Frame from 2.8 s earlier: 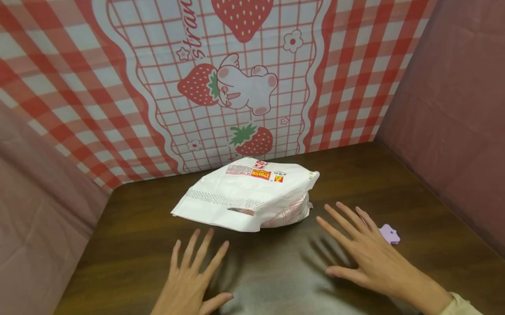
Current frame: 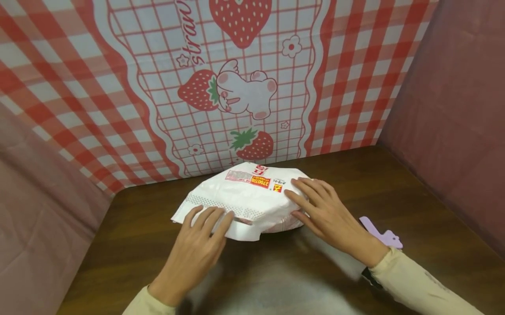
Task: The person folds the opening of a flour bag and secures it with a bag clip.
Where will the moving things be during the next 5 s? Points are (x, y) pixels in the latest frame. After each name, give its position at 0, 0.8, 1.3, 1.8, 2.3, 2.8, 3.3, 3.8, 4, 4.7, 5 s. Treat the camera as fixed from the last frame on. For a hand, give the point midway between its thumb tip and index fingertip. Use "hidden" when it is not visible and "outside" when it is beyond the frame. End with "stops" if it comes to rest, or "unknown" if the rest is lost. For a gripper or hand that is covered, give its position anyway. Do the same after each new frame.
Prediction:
white flour bag with red print: (252, 199) (253, 198) (257, 198) (264, 197) (265, 196) (260, 191) (258, 184) (258, 179) stops
left hand: (232, 220) (228, 208) (242, 207) (242, 188) (225, 174) (202, 169) (185, 162) (223, 181) (235, 190) (258, 212) (256, 213)
right hand: (293, 203) (293, 199) (293, 191) (292, 176) (292, 163) (294, 157) (298, 152) (303, 144) (301, 145) (304, 154) (305, 154)

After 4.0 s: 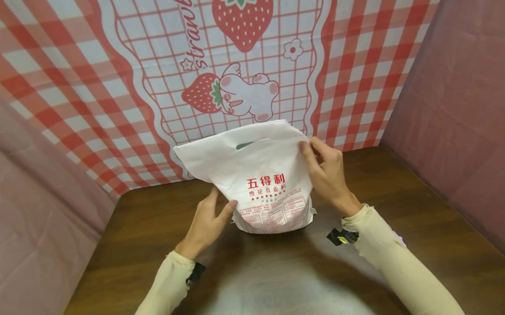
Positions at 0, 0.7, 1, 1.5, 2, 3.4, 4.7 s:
white flour bag with red print: (260, 179) (262, 179) (262, 181) (264, 191) (267, 195) (272, 200) (274, 205)
left hand: (238, 191) (261, 213) (259, 214) (263, 225) (256, 232) (241, 155) (246, 157)
right hand: (303, 146) (306, 155) (307, 155) (315, 168) (315, 169) (312, 173) (327, 190)

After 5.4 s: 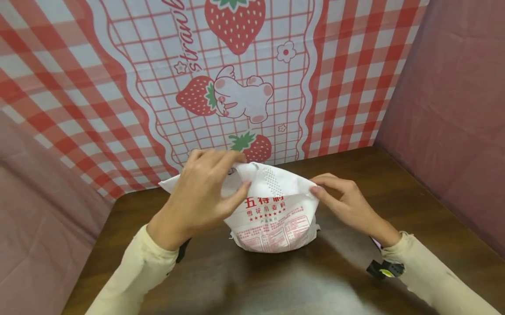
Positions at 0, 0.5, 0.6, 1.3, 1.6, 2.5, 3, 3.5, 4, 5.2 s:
left hand: (252, 172) (247, 179) (247, 181) (255, 189) (248, 190) (256, 192) (255, 195) (253, 198) (253, 200) (258, 195)
right hand: (314, 188) (303, 187) (296, 184) (289, 187) (287, 187) (303, 191) (315, 193) (310, 193) (281, 192) (274, 195)

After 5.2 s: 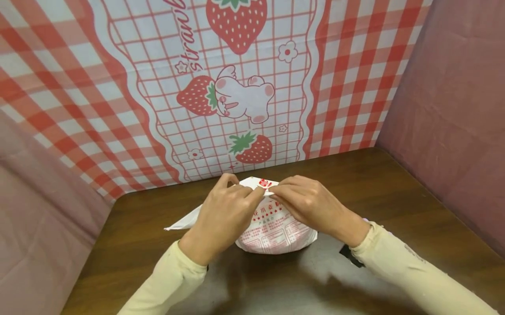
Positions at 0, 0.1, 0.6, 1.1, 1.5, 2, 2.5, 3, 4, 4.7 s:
right hand: (275, 195) (277, 195) (290, 193) (303, 193) (314, 194) (316, 194) (317, 197) (316, 196) (351, 196) (382, 215)

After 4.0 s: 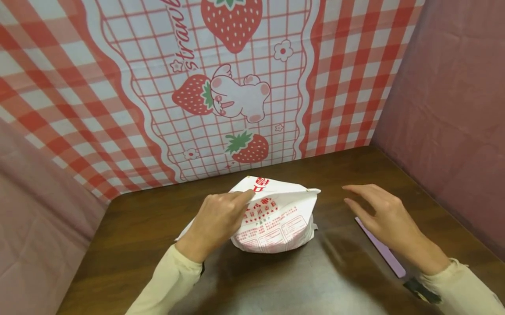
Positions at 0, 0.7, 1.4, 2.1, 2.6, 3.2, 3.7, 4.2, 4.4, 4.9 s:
purple bag clip: (382, 249) (382, 249) (382, 249) (379, 244) (376, 231) (371, 219) (360, 216) (344, 215) (341, 215) (331, 213)
right hand: (346, 194) (377, 213) (382, 232) (381, 233) (380, 229) (377, 220) (368, 218) (363, 216) (361, 215) (355, 213)

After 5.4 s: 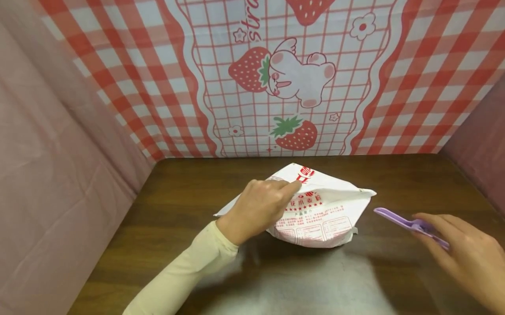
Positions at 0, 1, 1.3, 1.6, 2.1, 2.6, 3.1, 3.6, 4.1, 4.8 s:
purple bag clip: (412, 226) (411, 215) (413, 207) (410, 200) (390, 195) (376, 186) (356, 182) (338, 186) (327, 193) (330, 195)
right hand: (418, 224) (419, 214) (423, 208) (424, 203) (405, 200) (389, 194) (372, 189) (360, 191) (350, 195) (349, 199)

